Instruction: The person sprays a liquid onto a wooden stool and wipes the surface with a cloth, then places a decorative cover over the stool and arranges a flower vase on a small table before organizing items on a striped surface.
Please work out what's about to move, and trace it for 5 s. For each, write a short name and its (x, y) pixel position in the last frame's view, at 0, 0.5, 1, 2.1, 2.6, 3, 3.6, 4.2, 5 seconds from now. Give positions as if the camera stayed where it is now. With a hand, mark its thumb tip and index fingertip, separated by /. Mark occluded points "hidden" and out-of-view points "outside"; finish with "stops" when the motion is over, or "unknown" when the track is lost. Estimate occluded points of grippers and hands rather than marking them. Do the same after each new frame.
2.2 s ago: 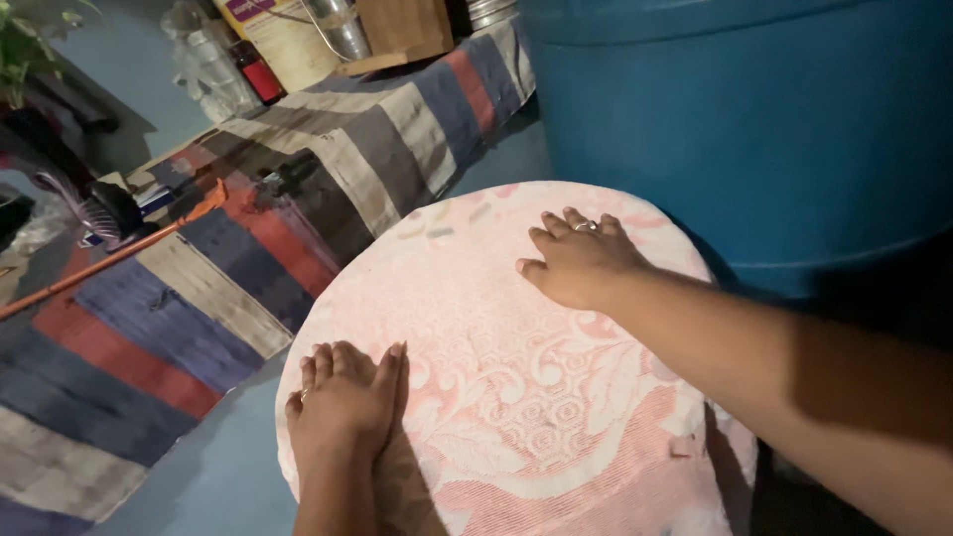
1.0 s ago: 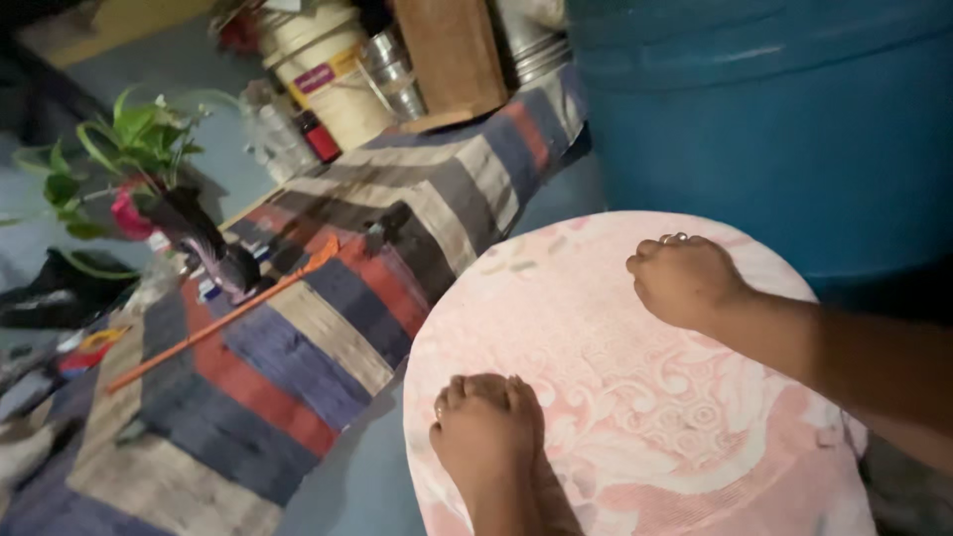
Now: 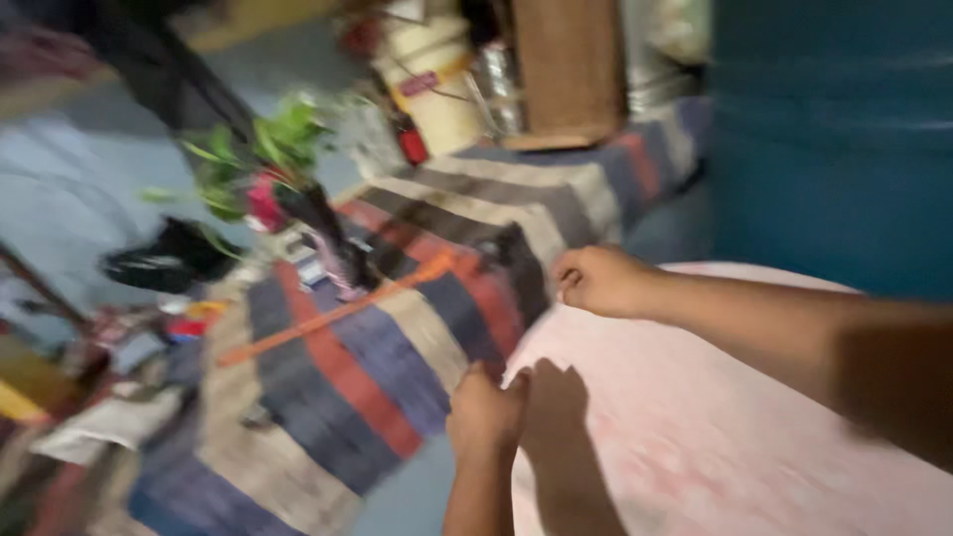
dark purple vase with artificial flowers: (328, 241) (328, 241) (321, 221) (409, 171) (605, 226) (669, 311) (636, 321) (623, 324) (653, 320)
left hand: (519, 369)/(492, 364) (354, 253)/(268, 248) (352, 252)/(311, 253) (440, 268)/(373, 227) (635, 325)/(572, 274) (691, 378)/(629, 341) (665, 384)/(606, 350) (648, 390)/(610, 375) (676, 379)/(637, 378)
right hand: (557, 293)/(555, 276) (391, 262)/(422, 200) (378, 283)/(390, 231) (419, 227)/(428, 197) (623, 285)/(639, 247) (695, 376)/(700, 324) (678, 377)/(667, 324) (683, 378)/(645, 334) (709, 365)/(688, 327)

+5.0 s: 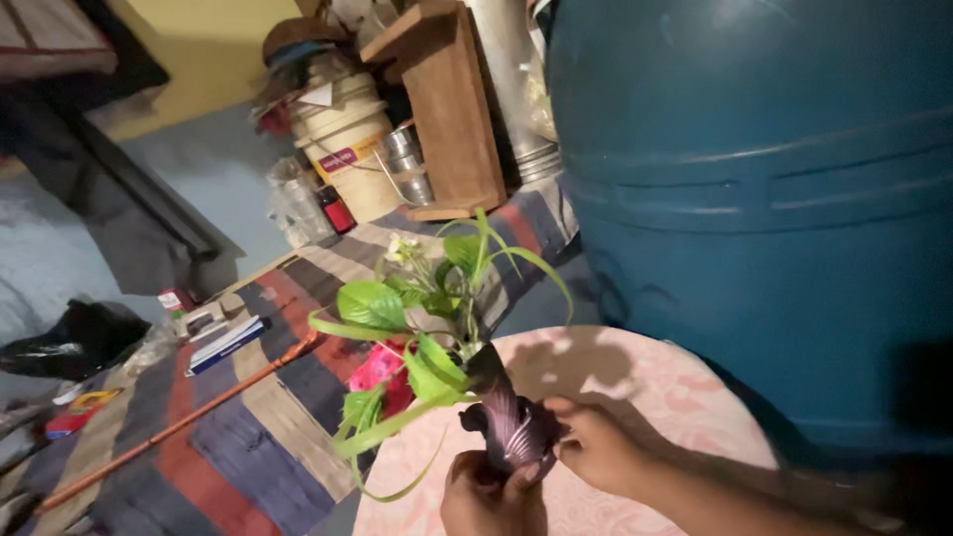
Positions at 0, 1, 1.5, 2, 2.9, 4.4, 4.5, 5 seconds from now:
dark purple vase with artificial flowers: (502, 405) (503, 406) (504, 408) (460, 468) (474, 437) (483, 436) (461, 425) (461, 425)
left hand: (530, 461)/(494, 463) (525, 471)/(499, 426) (519, 468)/(496, 428) outside/(413, 513) outside/(445, 493) outside/(456, 497) outside/(454, 498) outside
right hand: (554, 446)/(538, 407) (545, 487)/(528, 399) (542, 490)/(528, 400) (519, 443)/(525, 420) (519, 474)/(535, 412) (559, 475)/(554, 411) (580, 441)/(575, 396) outside

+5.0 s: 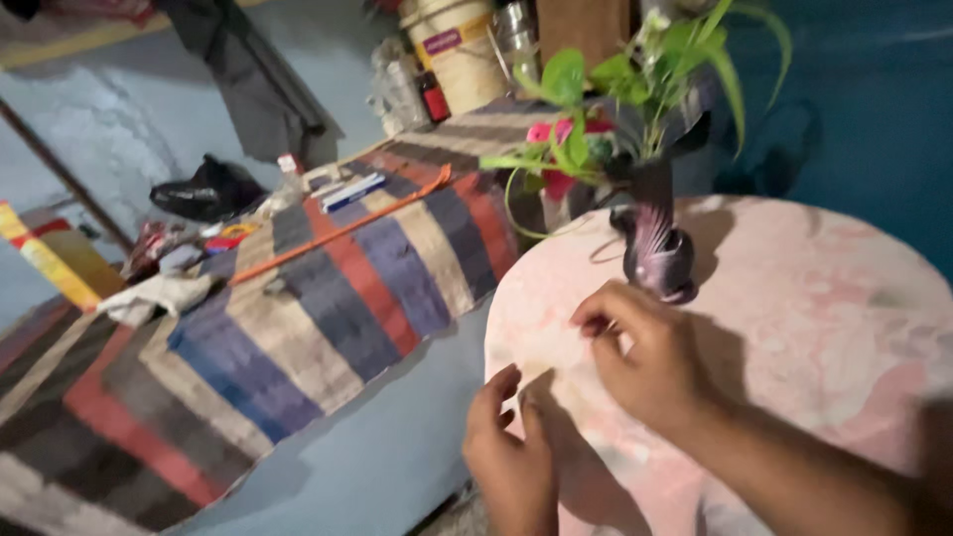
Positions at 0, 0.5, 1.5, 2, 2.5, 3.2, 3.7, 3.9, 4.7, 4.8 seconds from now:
small grey cleaning rag: hidden hidden outside outside (909, 226) hidden hidden hidden hidden hidden
left hand: (527, 400)/(511, 370) outside outside outside outside/(579, 507) unknown
right hand: (607, 328)/(588, 322) outside outside outside (820, 177)/(744, 202) unknown

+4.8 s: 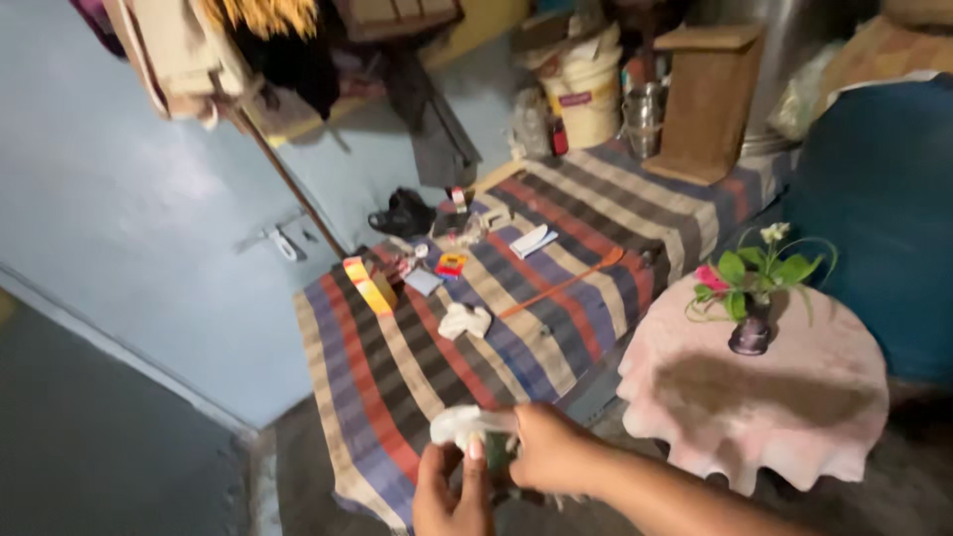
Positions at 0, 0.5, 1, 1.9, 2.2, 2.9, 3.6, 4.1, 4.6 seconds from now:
green spray bottle: (488, 451) (426, 325) (446, 248) (428, 292) (417, 265) (433, 257) (466, 271) (461, 269) (445, 241)
small grey cleaning rag: (536, 494) (458, 360) (478, 277) (483, 237) (466, 222) (476, 226) (512, 257) (513, 251) (494, 244)
left hand: (481, 451)/(468, 433) (397, 366)/(396, 364) (414, 278)/(414, 280) (443, 289)/(429, 288) (429, 269)/(413, 261) (442, 267)/(422, 257) (467, 295)/(457, 283) (454, 296)/(446, 285) (448, 286)/(433, 278)
right hand: (514, 479)/(499, 446) (419, 349)/(417, 304) (439, 265)/(438, 240) (464, 228)/(457, 226) (443, 212)/(443, 210) (470, 221)/(470, 216) (512, 252)/(514, 250) (511, 246)/(512, 243) (494, 241)/(495, 240)

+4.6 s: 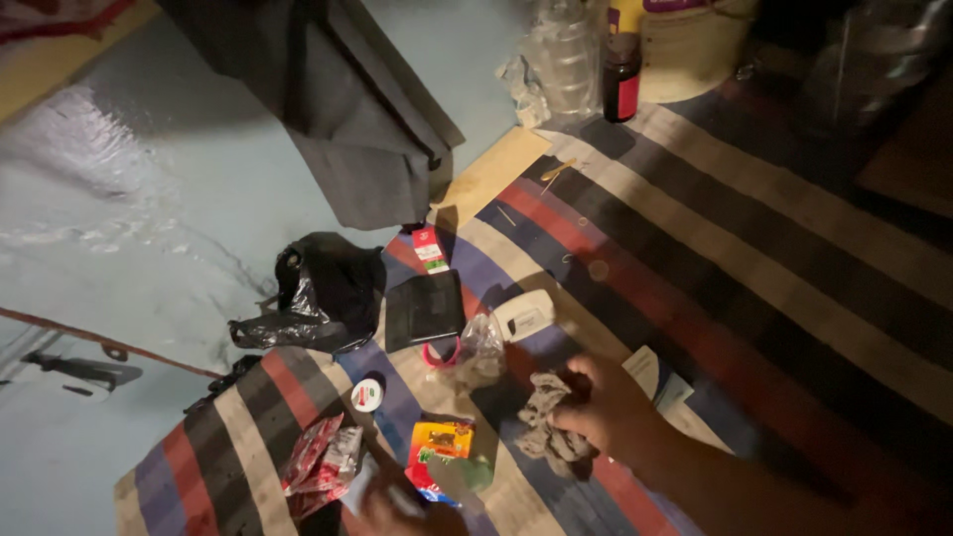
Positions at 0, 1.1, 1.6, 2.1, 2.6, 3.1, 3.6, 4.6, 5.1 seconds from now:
small grey cleaning rag: (551, 421) (517, 425) (567, 471) (619, 495) (608, 503) (609, 498) (604, 487) (603, 491) (595, 506)
left hand: (432, 484)/(396, 464) outside (487, 534)/(444, 508) outside/(525, 498) (567, 534)/(523, 491) outside/(525, 496) outside/(523, 496) outside/(521, 495) outside/(531, 490)
right hand: (550, 419)/(550, 391) (506, 417)/(506, 380) (561, 473)/(569, 428) (622, 517)/(604, 469) (597, 534)/(600, 479) outside/(603, 484) outside/(598, 478) outside/(597, 483) outside/(587, 511)

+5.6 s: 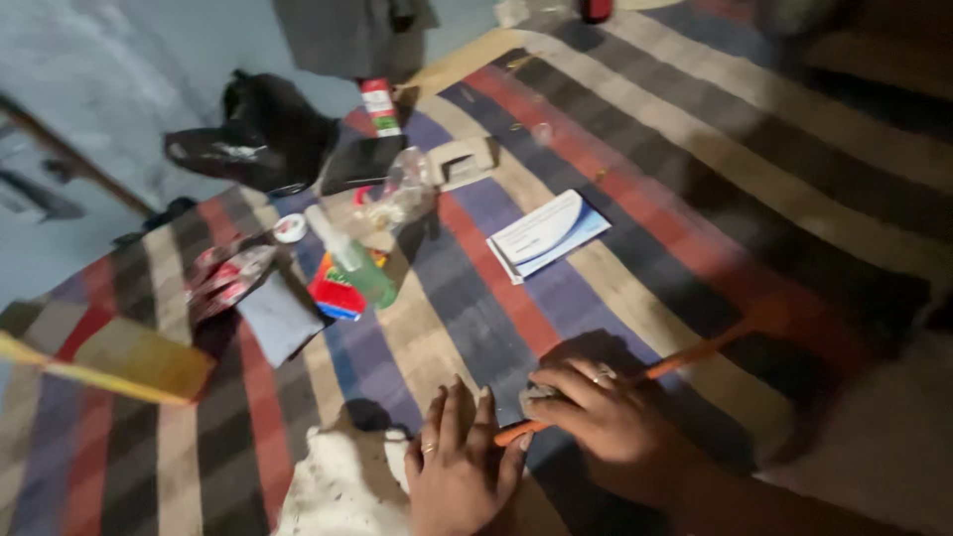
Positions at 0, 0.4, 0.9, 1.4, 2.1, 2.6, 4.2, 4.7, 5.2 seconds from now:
green spray bottle: (357, 265) (357, 265) (357, 265) (357, 265) (386, 223) (465, 238) (215, 412) hidden hidden
small grey cleaning rag: (539, 399) (588, 384) (506, 338) (432, 297) hidden hidden (392, 305) hidden hidden
left hand: (523, 444)/(483, 395) (536, 436)/(510, 417) (534, 403)/(506, 413) (401, 309)/(365, 301) (392, 299)/(365, 242) (442, 268)/(422, 245) (322, 389)/(277, 388) (404, 290)/(361, 275) (384, 242)/(344, 224)
right hand: (583, 436)/(534, 410) (627, 413)/(581, 379) (566, 380)/(549, 359) (443, 313)/(424, 279) (458, 315)/(446, 300) (449, 320)/(435, 294) (401, 311)/(387, 290) (446, 280)/(463, 264) (388, 193)/(396, 182)

